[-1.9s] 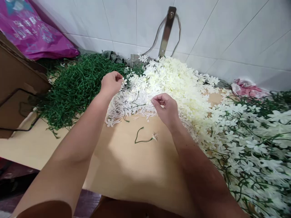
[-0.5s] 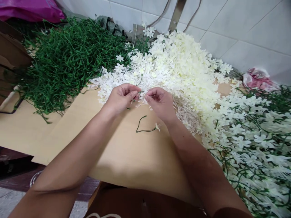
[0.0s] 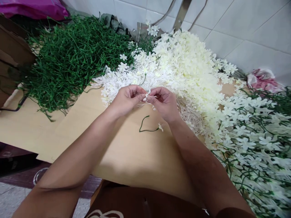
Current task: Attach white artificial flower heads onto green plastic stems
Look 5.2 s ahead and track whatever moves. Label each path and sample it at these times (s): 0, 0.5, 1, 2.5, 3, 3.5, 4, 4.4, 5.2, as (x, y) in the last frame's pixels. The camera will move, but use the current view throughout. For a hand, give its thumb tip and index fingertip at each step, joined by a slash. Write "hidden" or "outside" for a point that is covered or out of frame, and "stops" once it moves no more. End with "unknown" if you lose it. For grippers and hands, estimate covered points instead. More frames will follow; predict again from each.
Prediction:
green plastic stem with white flower: (141, 131) (141, 131) (140, 112) (133, 117) (134, 114) (140, 115) stops
white artificial flower head: (147, 96) (153, 98) (150, 101) (145, 103) (147, 100) stops
left hand: (150, 97)/(145, 95) (149, 117)/(144, 114) (148, 104)/(144, 101) (141, 104)/(141, 103) (149, 99)/(142, 104) (146, 98)/(142, 105) (150, 96)/(143, 104) (154, 94)/(143, 105) (147, 97)/(142, 104)
right hand: (146, 97)/(151, 95) (150, 102)/(154, 99) (152, 101)/(152, 100) (140, 105)/(147, 105) (145, 101)/(150, 101) (144, 102)/(150, 103) (144, 103)/(149, 100) (147, 101)/(151, 101) (145, 101)/(150, 102)

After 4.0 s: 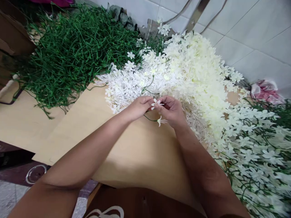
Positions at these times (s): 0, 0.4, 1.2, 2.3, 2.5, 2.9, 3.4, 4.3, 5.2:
green plastic stem with white flower: (147, 118) (148, 118) (146, 118) (157, 117) hidden hidden hidden hidden hidden
white artificial flower head: (156, 104) (157, 104) (155, 103) (177, 106) hidden hidden hidden hidden hidden
green plastic stem: (150, 84) (150, 84) (150, 84) (150, 84) (150, 84) (150, 84) (154, 82) (130, 95) (151, 150)
left hand: (159, 101)/(150, 108) (165, 100)/(151, 109) (154, 101)/(149, 108) (155, 93)/(153, 105) (154, 97)/(154, 106) (156, 103)/(154, 110) (155, 96)/(156, 101) (145, 84)/(141, 92) (164, 141)/(160, 142)
right hand: (153, 108)/(157, 104) (156, 106)/(159, 105) (154, 106)/(158, 106) (179, 109)/(181, 106) (205, 95)/(208, 87) (185, 76)/(183, 79) (159, 88)/(156, 89) (148, 109)/(144, 112) (154, 108)/(154, 105)

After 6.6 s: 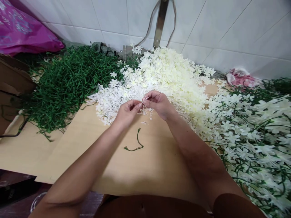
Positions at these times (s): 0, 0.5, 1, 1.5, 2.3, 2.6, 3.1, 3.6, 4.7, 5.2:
green plastic stem: (139, 147) (139, 147) (139, 147) (139, 147) (139, 147) (139, 147) (139, 147) (139, 147) (130, 132) (127, 136)
white artificial flower head: hidden hidden (137, 66) (140, 104) (134, 104) (135, 105) (137, 105) (137, 107) (135, 111) (135, 111)
left hand: (147, 104)/(143, 106) (141, 85)/(139, 85) (136, 67)/(138, 66) (143, 104)/(137, 101) (137, 102)/(131, 101) (137, 104)/(132, 102) (140, 106)/(134, 102) (141, 106)/(135, 107) (127, 134)/(127, 135) (133, 116)/(133, 122)
right hand: (140, 102)/(145, 100) (148, 95)/(153, 95) (152, 90)/(157, 91) (142, 101)/(144, 102) (140, 103)/(140, 104) (137, 105)/(138, 105) (135, 105)/(138, 107) (133, 110)/(139, 104) (129, 116)/(134, 113) (134, 115)/(136, 113)

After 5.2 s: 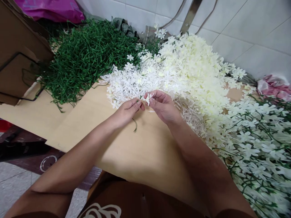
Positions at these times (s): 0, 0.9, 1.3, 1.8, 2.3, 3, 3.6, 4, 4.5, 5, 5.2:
green plastic stem: (135, 122) (134, 122) (134, 122) (137, 123) (136, 121) (126, 115) stops
white artificial flower head: (148, 99) (143, 106) (142, 108) (143, 110) (145, 107) (142, 118) stops
white artificial flower head: hidden hidden hidden hidden hidden hidden (118, 105) (116, 97) (140, 90) (140, 92) (141, 93)
left hand: (145, 103)/(143, 110) (144, 105)/(137, 114) (142, 108)/(136, 114) (140, 110)/(136, 116) (144, 106)/(141, 114) unknown
right hand: (148, 101)/(149, 101) (140, 107)/(146, 106) (137, 110)/(145, 107) (137, 112)/(146, 108) (139, 108)/(146, 107) (144, 120)/(145, 114) (142, 95)/(140, 97) (150, 93)/(149, 94) (145, 91)/(146, 93) (145, 92)/(145, 95) (143, 93)/(144, 97)

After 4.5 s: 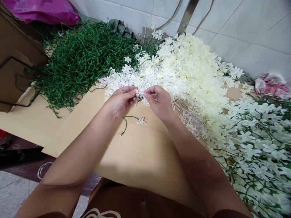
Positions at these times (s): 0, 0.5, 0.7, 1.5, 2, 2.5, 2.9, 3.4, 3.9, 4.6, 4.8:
green plastic stem: (126, 118) (126, 118) (126, 118) (126, 118) (126, 118) (126, 118) (134, 116) (142, 127) (133, 112) (131, 111) (130, 111)
white artificial flower head: (141, 121) (141, 121) (141, 121) (141, 121) (141, 121) (141, 121) (145, 122) (143, 117) (141, 111) (139, 111) (138, 110)
white artificial flower head: (139, 93) (140, 95) (140, 96) (141, 95) (139, 97) (143, 96) (140, 103) (140, 104) (141, 99) (139, 99) (139, 100)
left hand: (140, 90)/(136, 90) (143, 95)/(137, 95) (144, 96)/(138, 96) (144, 94)/(137, 97) (142, 97)/(136, 97) (133, 105)/(132, 108) (127, 126)/(130, 131) (141, 124)/(139, 128) (143, 100)/(138, 102) (139, 97)/(134, 105) (138, 96)/(133, 105)
right hand: (145, 94)/(145, 96) (144, 95)/(145, 98) (143, 96)/(144, 100) (146, 91)/(146, 93) (136, 101)/(137, 94) (137, 96)/(145, 98) (136, 103)/(141, 104) (139, 103)/(142, 103) (141, 100)/(144, 100) (139, 100)/(145, 100) (139, 99)/(144, 100)

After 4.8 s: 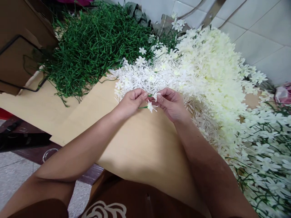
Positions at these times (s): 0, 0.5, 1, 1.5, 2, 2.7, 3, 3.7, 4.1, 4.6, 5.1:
green plastic stem: (142, 107) (142, 108) (143, 111) (144, 108) (144, 109) (143, 110) (145, 110) (146, 112) (142, 113) (141, 113) hidden
white artificial flower head: (151, 107) (151, 107) (149, 109) (151, 106) (150, 107) (148, 106) (149, 107) (150, 107) (150, 113) (147, 112) hidden
white artificial flower head: (155, 96) (153, 98) (149, 101) (153, 99) (153, 100) (147, 101) (149, 100) (149, 101) (151, 100) (151, 100) hidden
left hand: (156, 93)/(146, 101) (155, 95)/(146, 103) (154, 100)/(145, 106) (154, 97)/(146, 104) (153, 96)/(145, 105) (147, 97)/(144, 105) (147, 97)/(144, 105) (147, 99)/(144, 106) (153, 97)/(145, 106) (155, 96)/(147, 106) (155, 103)/(155, 109)
right hand: (157, 96)/(160, 98) (151, 98)/(157, 100) (146, 103)/(153, 105) (151, 102)/(154, 101) (152, 101)/(155, 101) (145, 103)/(151, 104) (144, 103)/(152, 103) (143, 103)/(152, 103) (148, 101)/(153, 102) (149, 100)/(156, 101) outside

